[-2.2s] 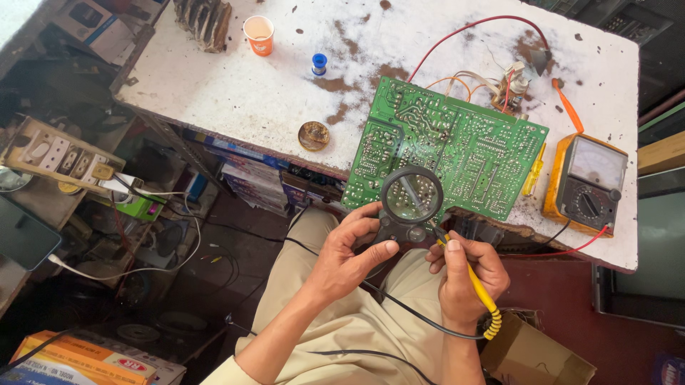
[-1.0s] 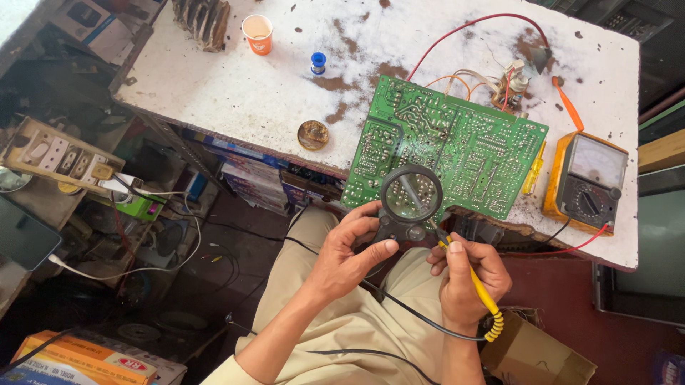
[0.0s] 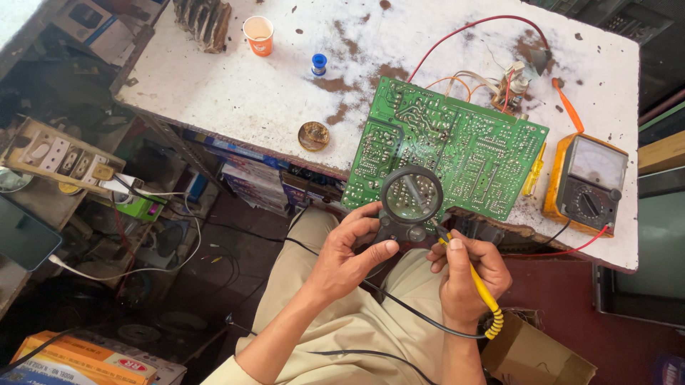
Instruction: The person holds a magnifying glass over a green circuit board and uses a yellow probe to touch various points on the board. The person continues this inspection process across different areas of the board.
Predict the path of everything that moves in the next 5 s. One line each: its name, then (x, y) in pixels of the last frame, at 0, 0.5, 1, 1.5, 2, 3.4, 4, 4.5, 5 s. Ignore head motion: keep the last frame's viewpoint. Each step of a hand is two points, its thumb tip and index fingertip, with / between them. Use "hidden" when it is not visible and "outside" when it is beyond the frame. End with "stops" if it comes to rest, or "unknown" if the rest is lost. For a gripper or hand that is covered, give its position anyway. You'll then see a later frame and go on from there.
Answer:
black magnifying glass: (408, 212) (408, 211) (385, 207) (285, 213) (401, 208) stops
yellow-handled soldering iron probe: (462, 261) (461, 260) (465, 251) (373, 192) (485, 260) (468, 262) stops
left hand: (394, 246)/(390, 231) (392, 245)/(391, 232) (374, 244)/(376, 228) (292, 239)/(298, 230) (387, 244)/(390, 222) (392, 240)/(392, 226) stops
right hand: (457, 242)/(453, 238) (456, 243)/(453, 239) (462, 234)/(458, 228) (359, 174)/(359, 174) (489, 241)/(480, 238) (467, 244)/(463, 243) (462, 241)/(458, 240) stops

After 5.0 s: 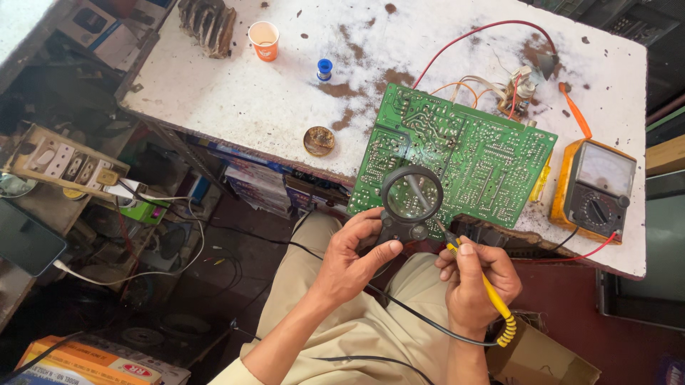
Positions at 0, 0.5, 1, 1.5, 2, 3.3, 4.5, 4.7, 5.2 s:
yellow-handled soldering iron probe: (471, 265) (467, 262) (464, 263) (454, 263) (451, 264) (456, 264) (460, 263) stops
right hand: (468, 247)/(463, 246) (463, 245)/(460, 244) (458, 249)/(457, 245) (444, 253)/(451, 241) (441, 254)/(449, 241) (446, 251)/(453, 240) (454, 253)/(457, 243) stops

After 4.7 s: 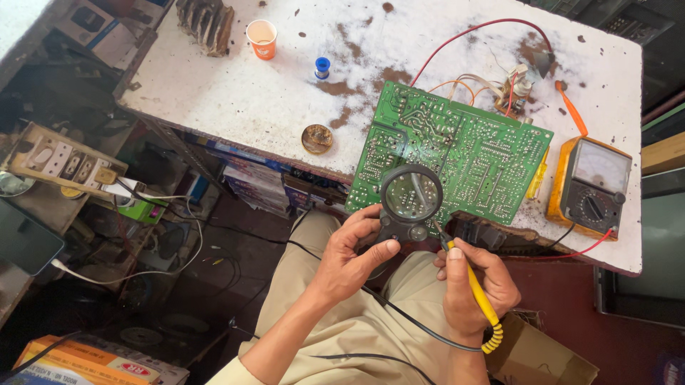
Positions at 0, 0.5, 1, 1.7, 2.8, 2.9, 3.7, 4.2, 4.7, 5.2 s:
right hand: (455, 252)/(458, 243) (454, 252)/(454, 244) (450, 249)/(450, 243) (452, 250)/(451, 244) (454, 251)/(451, 246) (455, 251)/(452, 245) (460, 248)/(458, 245) (464, 248)/(458, 246) (469, 247)/(462, 247) (471, 246)/(464, 246)

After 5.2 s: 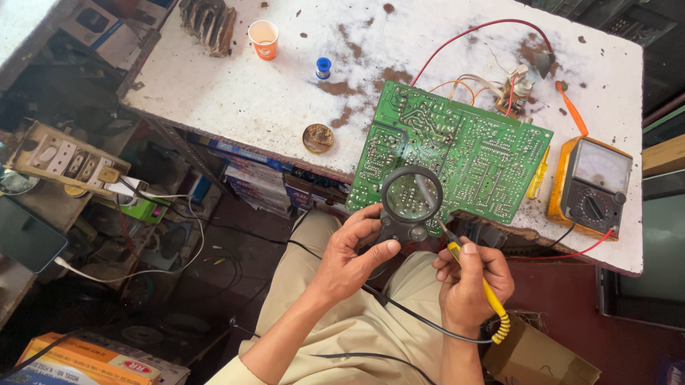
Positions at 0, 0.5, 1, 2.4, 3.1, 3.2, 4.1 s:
right hand: (471, 246)/(464, 246) (458, 249)/(453, 247) stops

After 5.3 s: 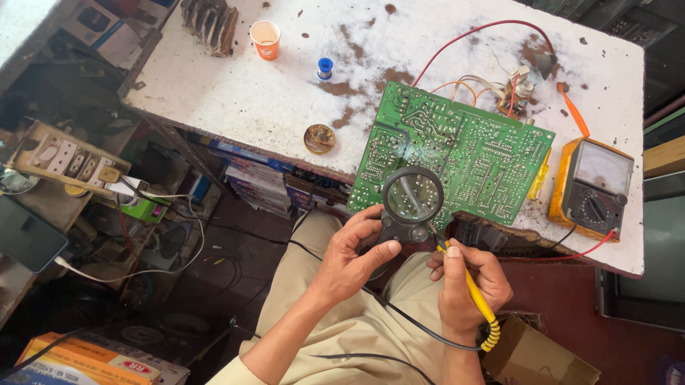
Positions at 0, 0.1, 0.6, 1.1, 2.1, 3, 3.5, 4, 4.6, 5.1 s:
black magnifying glass: (409, 213) (409, 213) (409, 212) (408, 213) (409, 213) (407, 214) (407, 215) (406, 215) (393, 212) (392, 212)
yellow-handled soldering iron probe: (460, 263) (460, 263) (460, 264) (460, 263) (461, 265) (462, 267) (461, 267) (474, 277) (469, 283) (456, 272)
left hand: (395, 247)/(396, 229) (395, 248)/(396, 230) (395, 246)/(397, 230) (395, 248)/(396, 230) (396, 246)/(397, 230) (394, 249)/(392, 230) (394, 249)/(394, 232) (393, 249)/(396, 231) (383, 248)/(386, 233) (381, 248)/(382, 232)
right hand: (455, 250)/(452, 246) (454, 249)/(451, 246) (456, 251)/(453, 247) (455, 249)/(452, 245) (456, 252)/(452, 248) (459, 252)/(455, 249) (458, 252)/(452, 251) (473, 260)/(469, 257) (467, 266)/(464, 263) (449, 257)/(446, 250)

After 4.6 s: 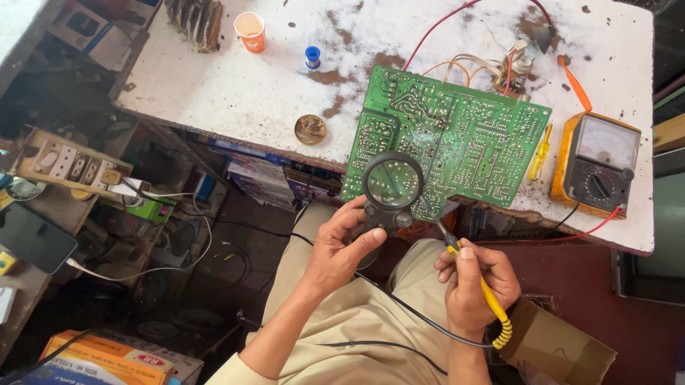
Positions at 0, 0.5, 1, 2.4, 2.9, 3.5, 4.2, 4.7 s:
black magnifying glass: (390, 200) (389, 200) (381, 195) (408, 195) stops
yellow-handled soldering iron probe: (470, 267) (455, 257) (463, 264) (468, 246) (465, 242) stops
left hand: (381, 236)/(384, 221) (378, 236)/(380, 221) (372, 230)/(368, 219) (398, 230)/(394, 216) stops
right hand: (467, 250)/(465, 247) (449, 242)/(446, 235) (460, 250)/(459, 244) (465, 229)/(462, 228) (460, 226)/(457, 225) stops

